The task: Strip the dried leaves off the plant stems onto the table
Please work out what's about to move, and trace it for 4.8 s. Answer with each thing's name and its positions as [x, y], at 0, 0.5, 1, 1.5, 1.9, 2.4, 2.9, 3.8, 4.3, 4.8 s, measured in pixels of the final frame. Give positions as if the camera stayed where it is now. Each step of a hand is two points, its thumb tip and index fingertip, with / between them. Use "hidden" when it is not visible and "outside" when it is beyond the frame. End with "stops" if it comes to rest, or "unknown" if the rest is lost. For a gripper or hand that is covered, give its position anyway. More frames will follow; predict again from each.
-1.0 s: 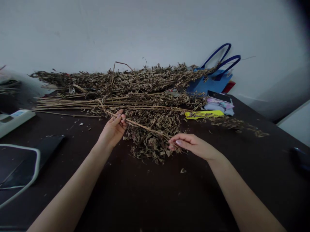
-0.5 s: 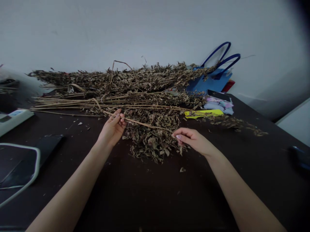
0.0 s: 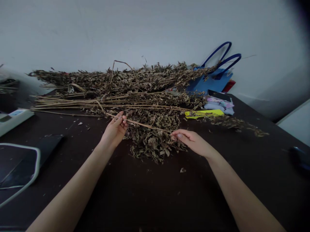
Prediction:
long bent dried plant stem: [140, 124] [141, 125] [142, 128] [143, 130] [143, 129] [146, 133] [147, 131] [145, 128] [144, 126] [144, 125]
left hand: [122, 118]/[123, 113] [125, 119]/[125, 114] [128, 121]/[129, 115] [131, 121]/[131, 116] [129, 120]/[129, 115] [135, 123]/[136, 115] [134, 123]/[135, 116] [127, 119]/[128, 113] [125, 118]/[125, 113] [125, 118]/[125, 113]
right hand: [178, 136]/[172, 136] [172, 141]/[170, 140] [175, 140]/[168, 138] [177, 142]/[171, 145] [185, 130]/[179, 126] [178, 139]/[170, 134] [182, 134]/[173, 132] [182, 132]/[175, 131] stops

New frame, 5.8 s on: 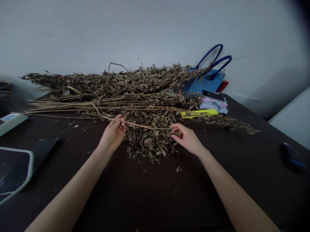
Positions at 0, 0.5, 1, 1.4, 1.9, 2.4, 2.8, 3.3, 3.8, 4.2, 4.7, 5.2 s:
long bent dried plant stem: [139, 126] [139, 126] [139, 126] [139, 126] [139, 124] [138, 125] [138, 125] [138, 125] [141, 127] [147, 131] [144, 129] [146, 122]
left hand: [121, 120]/[121, 115] [120, 120]/[120, 115] [120, 121]/[120, 115] [120, 120]/[120, 115] [120, 121]/[120, 116] [120, 120]/[120, 115] [119, 120]/[120, 116] [119, 119]/[119, 115] [123, 121]/[124, 115] [135, 126]/[137, 121] [145, 134]/[147, 131] [148, 136]/[153, 133]
right hand: [173, 136]/[170, 128] [174, 135]/[170, 128] [173, 132]/[171, 132] [173, 132]/[170, 132] [175, 131]/[171, 130] [178, 129]/[174, 130] [180, 128]/[175, 125] [188, 152]/[185, 147] [186, 125]/[183, 125] [171, 143]/[168, 133] [172, 142]/[169, 138] [180, 133]/[177, 133]

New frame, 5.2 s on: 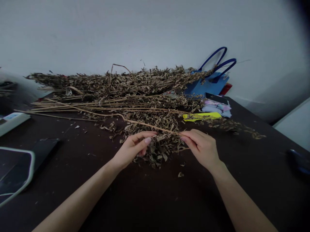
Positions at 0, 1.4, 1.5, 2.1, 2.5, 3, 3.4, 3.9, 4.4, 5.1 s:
left hand: [150, 140]/[155, 136] [126, 122]/[125, 123] [126, 122]/[125, 123] [126, 123]/[125, 123] [126, 123]/[125, 124] [127, 123]/[126, 125] [128, 124]/[127, 126] [130, 125]/[130, 127] stops
right hand: [182, 138]/[180, 137] [174, 156]/[175, 165] [176, 145]/[176, 155] [180, 135]/[178, 137] [179, 134]/[176, 136] [176, 135]/[176, 135] [176, 134]/[176, 133] [173, 137]/[172, 135] [174, 137]/[170, 134] [175, 137]/[169, 138]

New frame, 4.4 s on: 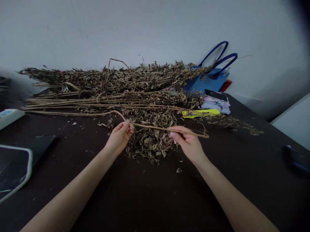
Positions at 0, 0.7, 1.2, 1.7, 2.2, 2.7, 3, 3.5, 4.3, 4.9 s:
long bent dried plant stem: [147, 126] [148, 127] [148, 126] [153, 132] [154, 133] [154, 133] [154, 133] [151, 129] [148, 125] [149, 126]
left hand: [130, 122]/[129, 124] [129, 122]/[129, 125] [129, 122]/[128, 125] [139, 128]/[138, 130] [141, 129]/[141, 132] [141, 129]/[140, 132] [141, 129]/[140, 132] [137, 127]/[136, 129] [131, 123]/[130, 126] [131, 123]/[129, 127]
right hand: [173, 134]/[169, 130] [174, 133]/[168, 134] [173, 134]/[169, 133] [170, 140]/[166, 133] [171, 137]/[167, 134] [171, 138]/[166, 138] [170, 137]/[166, 138] [166, 138]/[165, 130] [175, 132]/[171, 132] [172, 134]/[168, 135]

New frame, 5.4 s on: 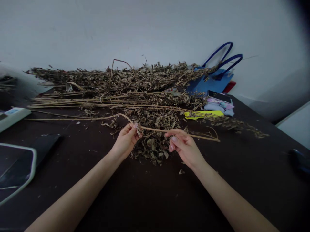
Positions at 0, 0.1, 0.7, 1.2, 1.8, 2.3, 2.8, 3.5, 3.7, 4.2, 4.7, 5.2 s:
long bent dried plant stem: [153, 130] [153, 130] [158, 130] [156, 134] [156, 134] [157, 133] [156, 132] [153, 131] [152, 131] [155, 132] [156, 134] [158, 135]
left hand: [138, 125]/[137, 129] [140, 126]/[138, 130] [140, 125]/[141, 123] [140, 126]/[140, 126] [139, 126]/[139, 126] [139, 125]/[139, 126] [139, 125]/[139, 125] [134, 122]/[134, 124] [134, 121]/[134, 123] [136, 123]/[136, 125] [140, 126]/[140, 127] [145, 130]/[146, 129]
right hand: [173, 137]/[169, 132] [175, 135]/[171, 131] [181, 132]/[177, 131] [173, 136]/[171, 133] [170, 137]/[166, 140] [170, 138]/[166, 141] [172, 137]/[166, 137] [170, 142]/[162, 136] [170, 144]/[161, 137] [173, 140]/[164, 135] [165, 144]/[162, 141] [170, 137]/[167, 142]

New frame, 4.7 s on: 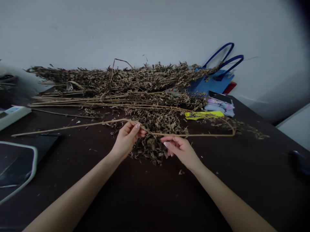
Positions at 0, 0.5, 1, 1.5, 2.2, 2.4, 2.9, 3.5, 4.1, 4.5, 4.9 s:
long bent dried plant stem: [156, 134] [158, 135] [158, 136] [158, 137] [159, 138] [159, 139] [160, 144] [160, 144] [160, 141] [161, 137] [162, 134]
left hand: [140, 126]/[141, 127] [145, 130]/[146, 129] [139, 125]/[140, 127] [142, 127]/[143, 130] [144, 128]/[144, 130] [145, 129]/[145, 131] [155, 137]/[155, 142] [158, 143]/[158, 138] [155, 144]/[156, 148] [152, 142]/[157, 139] [148, 135]/[149, 135]
right hand: [165, 144]/[162, 141] [170, 137]/[167, 142] [167, 148]/[171, 133] [171, 143]/[164, 139] [167, 143]/[164, 134] [170, 142]/[165, 136] [167, 149]/[161, 145] [168, 149]/[161, 146] [170, 141]/[164, 141] [174, 137]/[169, 137] [176, 135]/[171, 135]

